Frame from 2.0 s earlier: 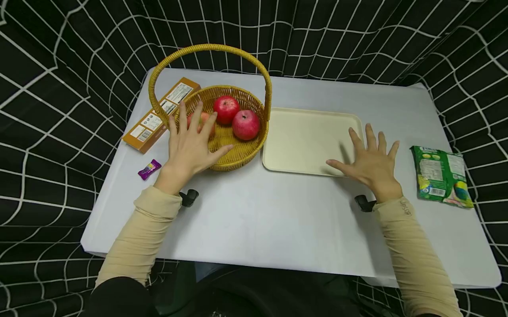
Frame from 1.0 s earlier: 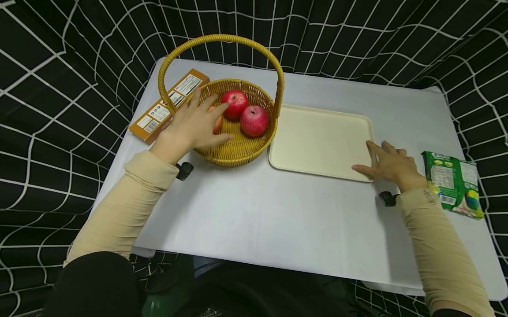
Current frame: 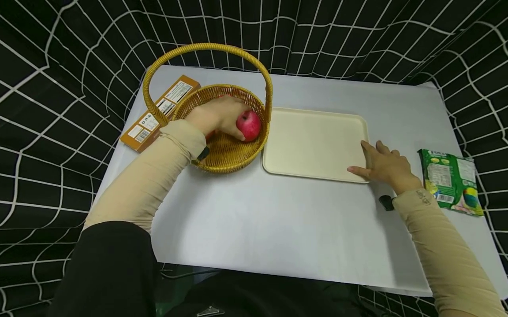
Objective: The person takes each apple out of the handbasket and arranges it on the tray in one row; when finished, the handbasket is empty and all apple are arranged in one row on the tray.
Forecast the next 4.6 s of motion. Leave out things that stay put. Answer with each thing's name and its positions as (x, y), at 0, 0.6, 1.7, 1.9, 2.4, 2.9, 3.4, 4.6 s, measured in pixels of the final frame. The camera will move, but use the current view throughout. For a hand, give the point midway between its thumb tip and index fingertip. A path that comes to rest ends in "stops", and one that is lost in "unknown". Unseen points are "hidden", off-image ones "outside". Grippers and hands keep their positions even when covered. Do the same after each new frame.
large pinkish-red apple: (248, 125) (250, 129) (243, 118) (240, 120) (252, 129) (291, 141) (313, 143) (349, 144)
left hand: (252, 124) (257, 131) (251, 119) (250, 120) (262, 129) (301, 141) (322, 143) (356, 142)

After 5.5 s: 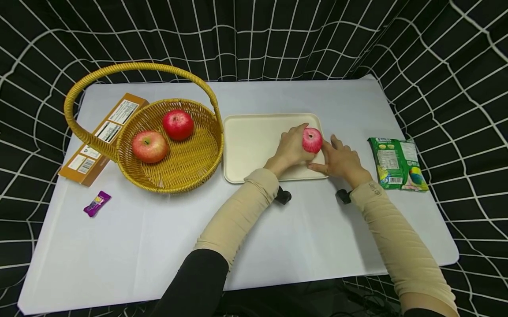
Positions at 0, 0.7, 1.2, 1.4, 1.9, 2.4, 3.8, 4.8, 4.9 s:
left hand: (316, 138) (312, 134) (289, 142) (274, 147) (228, 146) (186, 128) (191, 122) stops

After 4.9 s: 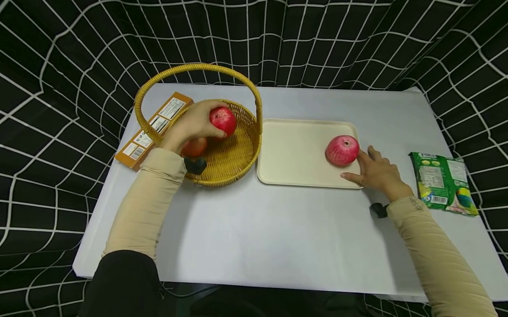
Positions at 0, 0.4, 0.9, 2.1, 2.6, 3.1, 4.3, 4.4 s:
deep red apple: (222, 122) (222, 129) (237, 145) (313, 150) stops
left hand: (232, 120) (231, 126) (249, 142) (322, 150) (326, 148) (326, 147) (303, 154) (295, 154)

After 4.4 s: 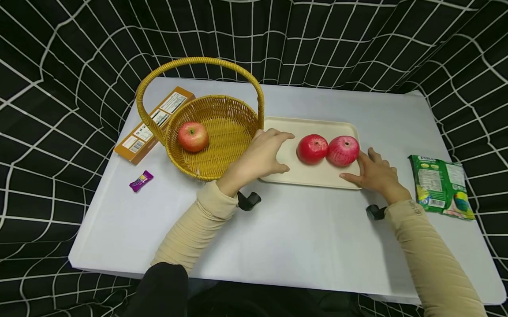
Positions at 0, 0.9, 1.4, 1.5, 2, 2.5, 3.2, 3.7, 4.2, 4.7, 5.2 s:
red-yellow apple: (193, 137) (193, 137) (193, 137) (196, 137) (196, 137) (196, 137) (197, 132) (205, 132) (217, 136) (244, 150) (275, 155)
left hand: (297, 153) (225, 133) (213, 129) (211, 128) (207, 129) (208, 133) (207, 130) (214, 129) (227, 136) (254, 150) (284, 155)

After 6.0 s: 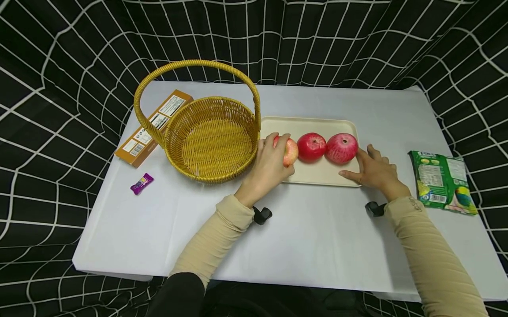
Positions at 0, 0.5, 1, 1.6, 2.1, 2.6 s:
left hand: (294, 152) (295, 146) (294, 141) (294, 141) (298, 145) (294, 154)

